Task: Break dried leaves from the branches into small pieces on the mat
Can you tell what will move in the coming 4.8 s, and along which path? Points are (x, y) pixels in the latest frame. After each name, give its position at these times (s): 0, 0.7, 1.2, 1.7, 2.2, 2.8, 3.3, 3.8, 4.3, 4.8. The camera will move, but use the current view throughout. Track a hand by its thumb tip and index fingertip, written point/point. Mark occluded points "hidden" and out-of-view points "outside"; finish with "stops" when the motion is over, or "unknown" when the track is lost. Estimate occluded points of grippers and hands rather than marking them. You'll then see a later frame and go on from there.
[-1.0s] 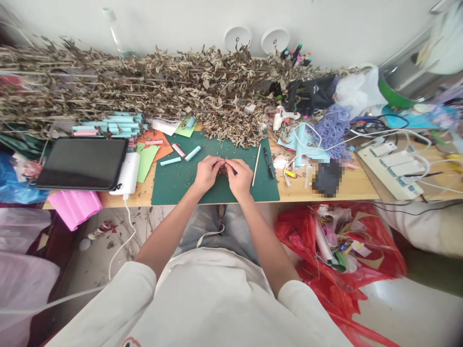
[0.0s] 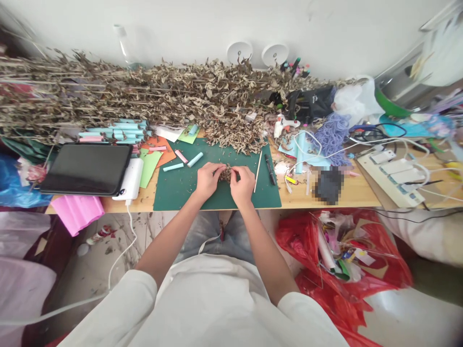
left hand: (224, 167)/(227, 169) (227, 170)/(231, 171) (226, 168)/(228, 171) (227, 169)/(229, 172) (228, 170)/(230, 172) (228, 170)/(227, 172) (228, 170)/(229, 172) (227, 170)/(231, 171) (230, 172)/(230, 172) (221, 182)/(223, 165)
right hand: (233, 171)/(230, 171) (231, 172)/(227, 170) (234, 171)/(231, 171) (230, 172)/(226, 169) (231, 171)/(228, 170) (230, 172)/(228, 166) (232, 171)/(228, 171) (231, 171)/(227, 170) (235, 170)/(232, 172) (246, 161)/(241, 157)

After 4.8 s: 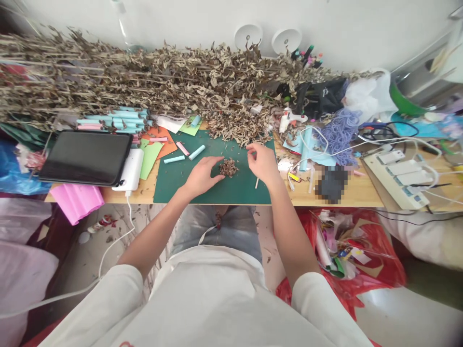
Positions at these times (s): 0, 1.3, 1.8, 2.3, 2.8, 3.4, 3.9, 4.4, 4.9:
small bunch of dried leaves: hidden hidden (243, 116) (245, 133) (243, 144) (233, 143) (226, 155) stops
left hand: (222, 177)/(225, 159) (224, 170)/(231, 156) (221, 160)/(225, 154) (216, 140)/(217, 130) unknown
right hand: (248, 155)/(244, 152) (236, 140)/(230, 140) (241, 116)/(240, 115) (244, 132)/(246, 132) (244, 141)/(244, 141) (236, 143)/(236, 142) (229, 156)/(229, 157) (229, 160)/(229, 159) (230, 155)/(233, 152)

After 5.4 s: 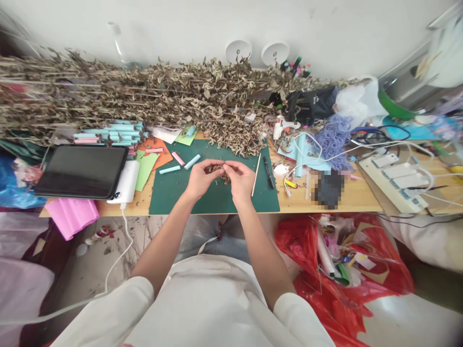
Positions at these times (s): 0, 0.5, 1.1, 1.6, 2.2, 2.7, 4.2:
right hand: (226, 164)/(225, 162) (228, 168)/(224, 164) (226, 173)/(222, 172) (233, 165)/(230, 166) (228, 168)/(224, 167) (229, 173)/(225, 173) (237, 167)/(233, 167)

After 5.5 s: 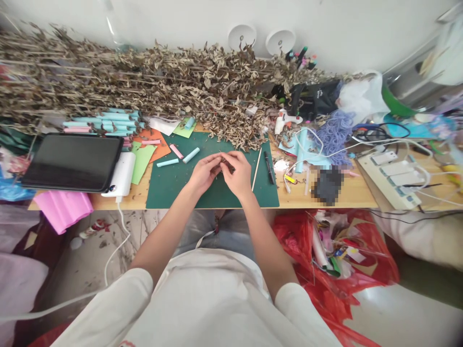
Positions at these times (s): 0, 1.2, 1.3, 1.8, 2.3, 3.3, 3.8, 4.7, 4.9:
left hand: (221, 157)/(224, 154) (228, 164)/(225, 157) (227, 163)/(225, 157) (225, 163)/(223, 159) (226, 165)/(223, 161) stops
right hand: (224, 162)/(220, 155) (229, 161)/(225, 157) (229, 161)/(225, 157) (230, 162)/(225, 159) (232, 164)/(226, 163) (231, 166)/(228, 162) (236, 164)/(232, 161) (229, 167)/(226, 162) (229, 167)/(226, 168)

